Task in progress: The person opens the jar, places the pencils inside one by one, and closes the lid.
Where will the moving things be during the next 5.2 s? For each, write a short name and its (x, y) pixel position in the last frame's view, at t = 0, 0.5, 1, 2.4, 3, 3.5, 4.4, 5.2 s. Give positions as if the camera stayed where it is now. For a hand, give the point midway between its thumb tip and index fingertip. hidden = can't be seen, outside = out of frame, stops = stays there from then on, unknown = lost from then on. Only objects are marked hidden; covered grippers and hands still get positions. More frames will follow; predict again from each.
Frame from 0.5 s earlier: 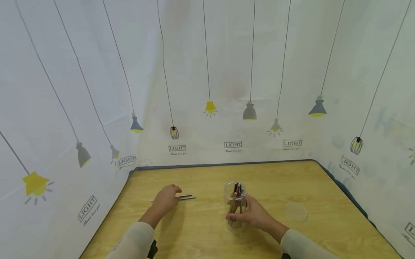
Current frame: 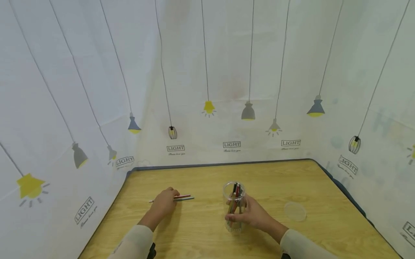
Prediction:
green pencil: (177, 200) (177, 201) (175, 206) (191, 178) (194, 173) (195, 168) (209, 161) (223, 161)
left hand: (180, 195) (180, 197) (178, 197) (191, 169) (193, 164) (196, 160) (208, 155) (217, 153)

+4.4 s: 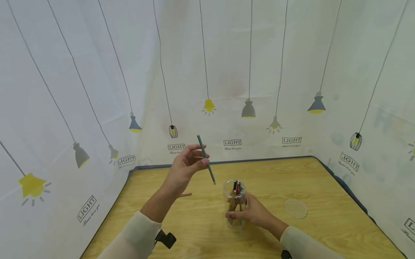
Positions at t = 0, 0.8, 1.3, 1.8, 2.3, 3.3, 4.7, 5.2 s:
green pencil: (206, 160) (218, 160) (221, 162) hidden hidden hidden hidden hidden
red pencil: (182, 196) (182, 196) (182, 196) (182, 196) (182, 196) (182, 196) (176, 200) (186, 186)
left hand: (207, 153) (216, 152) (219, 153) (220, 155) (208, 165) (178, 187) (180, 193) (190, 177)

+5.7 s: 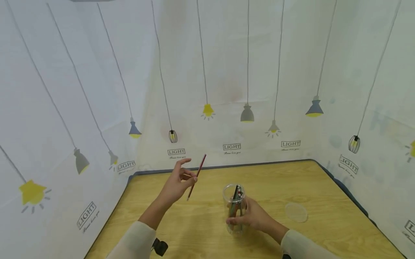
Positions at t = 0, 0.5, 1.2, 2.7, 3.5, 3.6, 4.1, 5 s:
red pencil: (196, 177) (203, 165) (210, 157) (230, 161) hidden hidden hidden hidden
left hand: (196, 166) (200, 156) (208, 151) (226, 157) (208, 152) (206, 153) (207, 161) (229, 185)

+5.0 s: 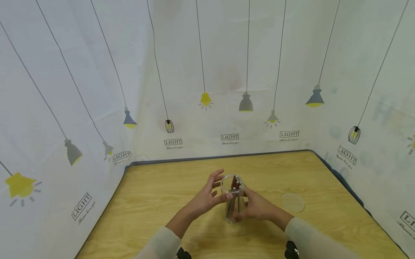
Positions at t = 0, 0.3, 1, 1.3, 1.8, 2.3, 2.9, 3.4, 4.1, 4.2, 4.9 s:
round translucent jar lid: (293, 203) (293, 203) (293, 202) (293, 201) (292, 201) (289, 198) (275, 182) (260, 173) (244, 172) (240, 174) (228, 180)
left hand: (226, 178) (229, 179) (231, 181) (233, 182) (233, 185) (232, 186) (233, 187) stops
right hand: (231, 195) (240, 195) (265, 190) (272, 196) (280, 200) (279, 196) (262, 181) (251, 170) (236, 169) (234, 171) (223, 179)

